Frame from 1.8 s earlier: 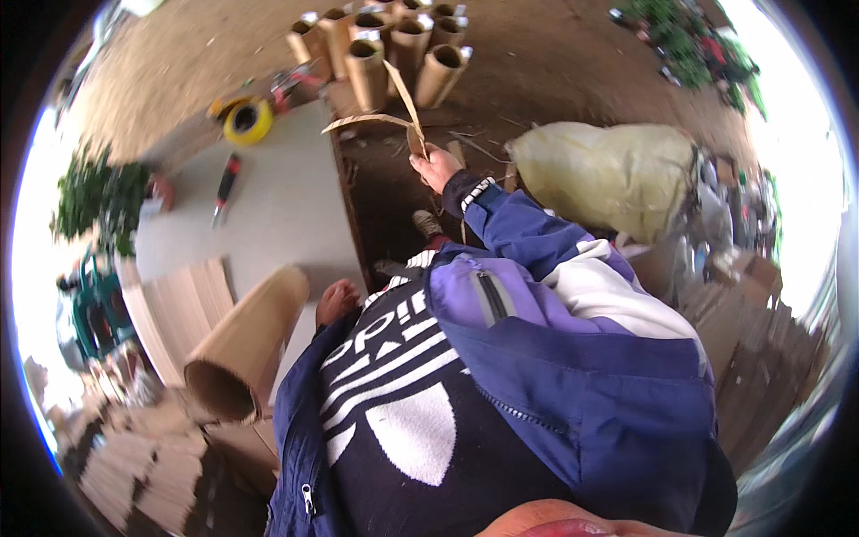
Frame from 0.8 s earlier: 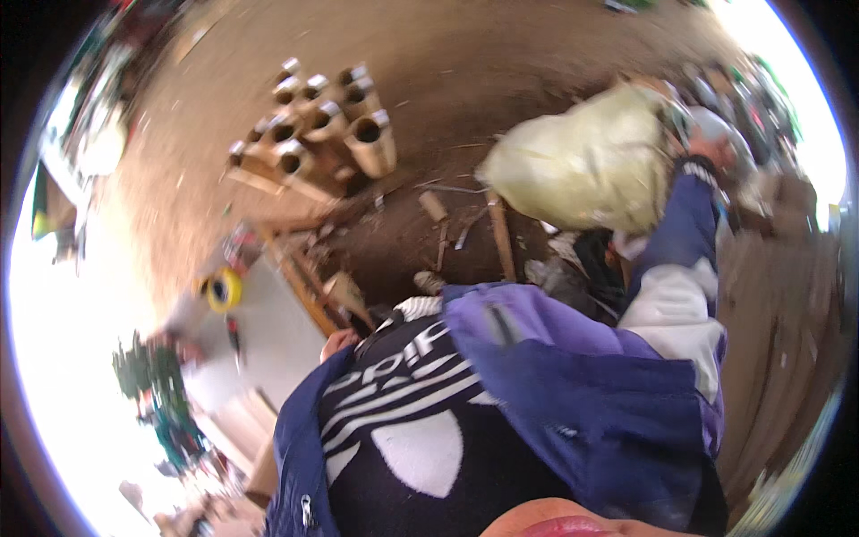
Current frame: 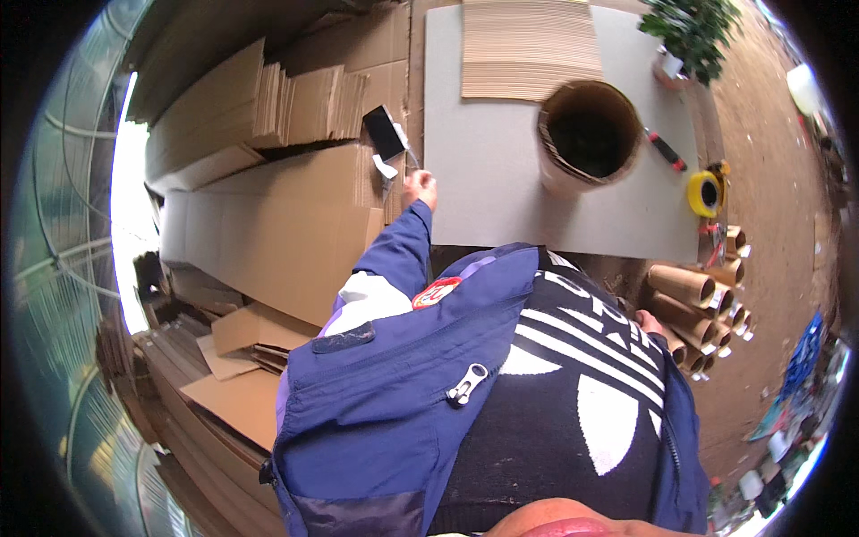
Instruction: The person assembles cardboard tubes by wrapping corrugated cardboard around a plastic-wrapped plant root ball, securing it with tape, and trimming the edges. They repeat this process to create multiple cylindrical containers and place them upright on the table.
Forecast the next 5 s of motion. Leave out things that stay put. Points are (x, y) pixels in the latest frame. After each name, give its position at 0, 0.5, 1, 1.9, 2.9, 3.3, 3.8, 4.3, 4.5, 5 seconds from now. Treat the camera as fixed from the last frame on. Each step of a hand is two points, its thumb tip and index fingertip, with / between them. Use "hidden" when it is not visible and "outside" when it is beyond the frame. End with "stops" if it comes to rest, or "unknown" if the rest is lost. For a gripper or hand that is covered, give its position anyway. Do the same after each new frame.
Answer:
rolled cardboard tube: (587, 138) (587, 138) (587, 138) (581, 122) (577, 127) (577, 126) (578, 108) (630, 141) (689, 235) (667, 388)
small white label: (404, 141) (383, 123) outside (588, 29) (607, 35) (604, 39) (671, 97) (723, 163) (799, 293) (707, 427)
left hand: (431, 180)/(429, 176) (400, 148)/(397, 145) (560, 60)/(572, 33) (568, 105)/(584, 103) (563, 102)/(580, 101) (563, 104)/(583, 100) (560, 92)/(586, 75) (582, 65)/(599, 59) (604, 107)/(615, 107) (595, 218)/(596, 212)
right hand: (632, 324)/(636, 313) (683, 228)/(684, 216) (625, 52)/(632, 39) (630, 97)/(629, 84) (597, 103)/(604, 94) (609, 102)/(612, 90) (614, 113)/(636, 83) (595, 194)/(612, 197) (643, 275)/(658, 287) (657, 391)/(655, 402)

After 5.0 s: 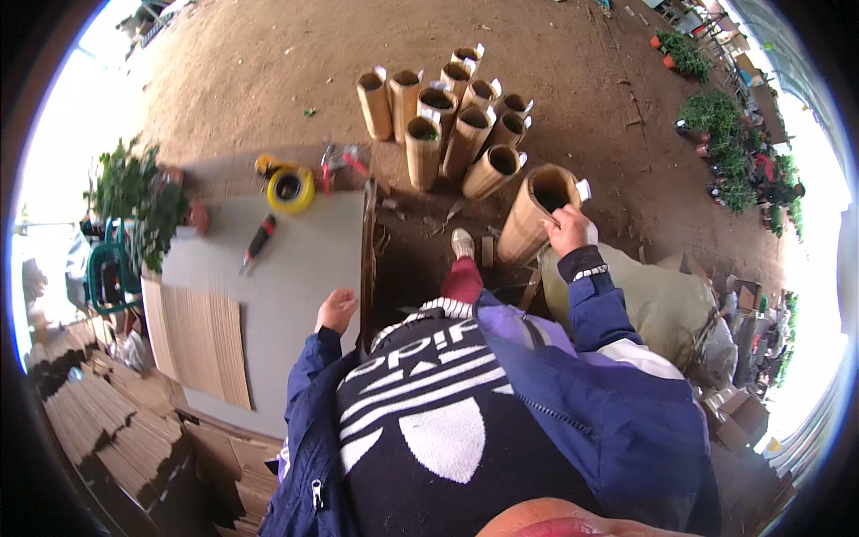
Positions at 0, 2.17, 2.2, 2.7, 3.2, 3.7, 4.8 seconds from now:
rolled cardboard tube: (538, 212) (479, 180) (479, 180) hidden hidden hidden hidden
corrugated cardboard sheet: (199, 342) (199, 342) (199, 342) (199, 342) (193, 335) (240, 342) (233, 328)
left hand: (355, 299)/(351, 293) (376, 346)/(368, 341) (374, 359)/(367, 355) (366, 386)/(362, 386) (311, 367)/(304, 365) (297, 370)/(282, 374) (252, 317)/(231, 321)
right hand: (542, 223)/(555, 225) (457, 225)/(456, 217) (448, 231)/(447, 222) (311, 307)/(302, 302) (268, 336)/(250, 326) (313, 333)/(302, 335) (196, 211)/(195, 197)

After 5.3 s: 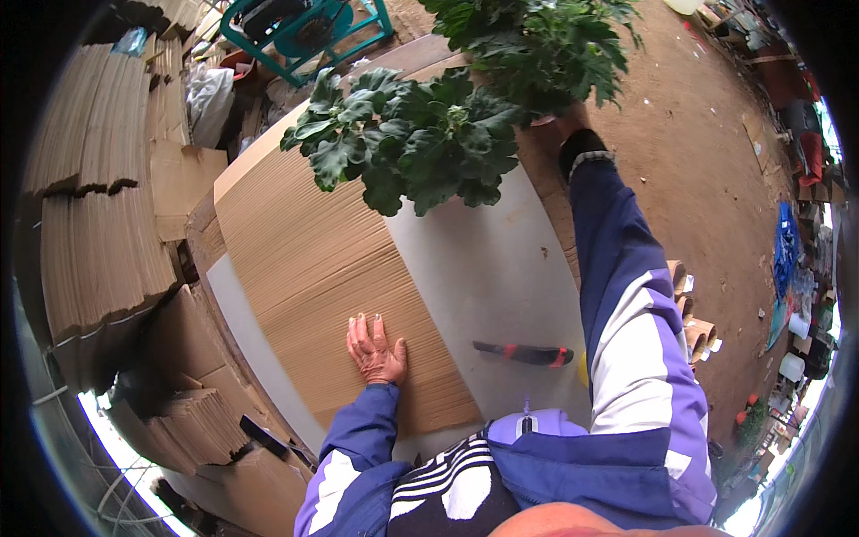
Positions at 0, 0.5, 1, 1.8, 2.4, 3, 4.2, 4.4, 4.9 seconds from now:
corrugated cardboard sheet: (356, 303) (356, 303) (356, 303) (356, 303) (356, 303) (356, 303) (382, 323) (381, 330) (375, 357)
leafy plant in plastic-wrapped pot: (544, 56) (554, 68) (636, 180) (336, 487) (349, 502) (364, 501) (347, 504) (354, 499) (362, 520)
left hand: (404, 340)/(377, 318) (404, 340)/(376, 317) (404, 335)/(380, 312) (402, 398)/(392, 384) (370, 458)/(365, 456) (388, 388)/(396, 382) (451, 407)/(448, 398) (451, 402)/(446, 393) (438, 409)/(438, 397)
right hand: (525, 103)/(536, 81) (558, 90)/(561, 76) (631, 217)/(623, 193) (433, 391)/(402, 355) (450, 414)/(418, 390) (451, 418)/(420, 394) (451, 404)/(414, 368) (459, 396)/(420, 360) (456, 415)/(421, 381)

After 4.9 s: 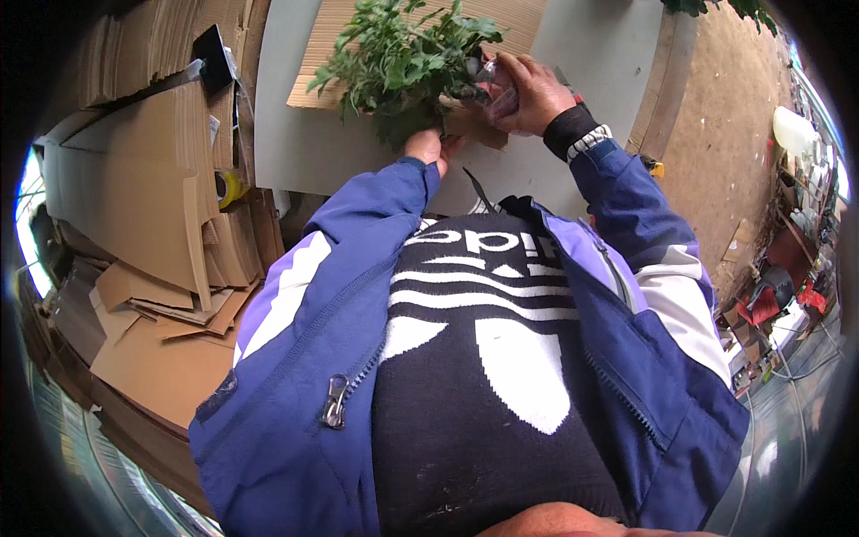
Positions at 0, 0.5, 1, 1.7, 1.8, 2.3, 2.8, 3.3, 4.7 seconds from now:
corrugated cardboard sheet: (450, 20) (435, 21) (435, 21) (435, 21) (435, 21) (435, 21) (427, 36) (434, 46) (439, 39)
leafy plant in plastic-wrapped pot: (423, 74) (407, 94) (422, 93) (422, 86) (424, 87) (419, 88) (406, 116) (403, 125) (413, 118)
left hand: (437, 124)/(444, 114) (468, 155)/(480, 150) (377, 121)/(395, 104) (344, 110)/(363, 102) (328, 104)/(348, 93) (438, 157)/(444, 152) (430, 156)/(436, 148) (434, 154)/(441, 148) (439, 161)/(435, 153)
right hand: (497, 113)/(501, 55) (484, 133)/(482, 75) (488, 144)/(487, 86) (496, 138)/(490, 83) (493, 136)/(489, 82) (490, 130)/(485, 76) (479, 154)/(463, 104) (468, 168)/(463, 112) (494, 171)/(482, 106)

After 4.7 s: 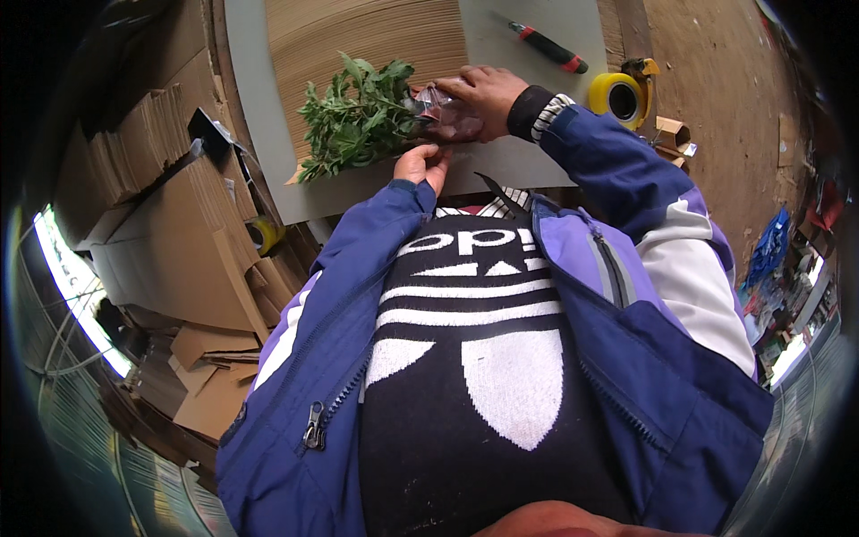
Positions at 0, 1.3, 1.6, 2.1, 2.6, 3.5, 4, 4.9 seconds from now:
corrugated cardboard sheet: (376, 40) (366, 48) (366, 48) (358, 27) (364, 25) (365, 10) outside (363, 5)
leafy plant in plastic-wrapped pot: (383, 115) (395, 115) (403, 119) (369, 89) (373, 84) (372, 59) (362, 43) (364, 55)
left hand: (433, 146)/(427, 141) (431, 94)/(428, 89) (399, 83)/(389, 95) (445, 115)/(453, 67) (445, 112)/(445, 81) (435, 76)/(434, 67) (438, 58)/(434, 49) (429, 70)/(423, 64)
right hand: (483, 134)/(439, 78) (477, 153)/(451, 94) (472, 138)/(448, 80) (468, 104)/(442, 69) (493, 116)/(471, 51) (490, 85)/(500, 28) (460, 112)/(452, 70) (471, 56)/(475, 45)

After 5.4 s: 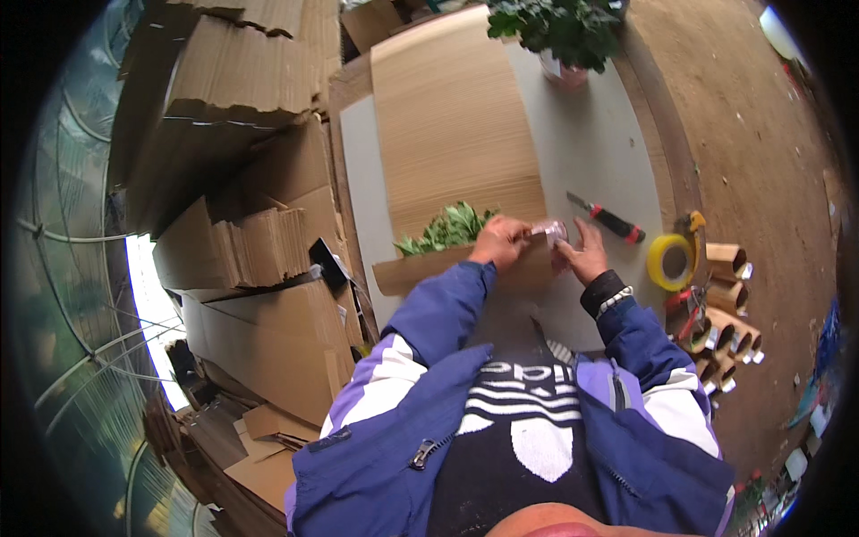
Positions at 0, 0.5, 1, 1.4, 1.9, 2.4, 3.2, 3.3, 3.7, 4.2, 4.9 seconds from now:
corrugated cardboard sheet: (459, 172) (463, 187) (468, 193) (469, 197) (482, 234) (449, 230) (489, 212) (488, 211) (486, 209) (486, 211) (479, 213)
leafy plant in plastic-wrapped pot: (463, 228) (458, 220) (474, 216) (469, 216) (485, 214) (508, 212) (550, 209) (550, 209) (546, 204) (546, 210) (551, 213)
left hand: (525, 244)/(526, 233) (516, 220)/(513, 207) (490, 232)/(484, 230) (496, 229)/(494, 230) (474, 212)/(464, 222) (532, 244)/(522, 194) (522, 233)/(520, 191) (523, 232)/(520, 191) (516, 218)/(519, 185) (515, 232)/(520, 190) (519, 236)/(524, 185)
right hand: (558, 244)/(577, 215) (536, 256)/(527, 232) (546, 259)/(535, 232) (546, 265)/(535, 243) (546, 248)/(532, 210) (541, 246)/(530, 194) (574, 238)/(585, 219) (575, 239)/(586, 218) (566, 222)/(573, 213) (559, 189)/(550, 205) (552, 199)/(563, 205)

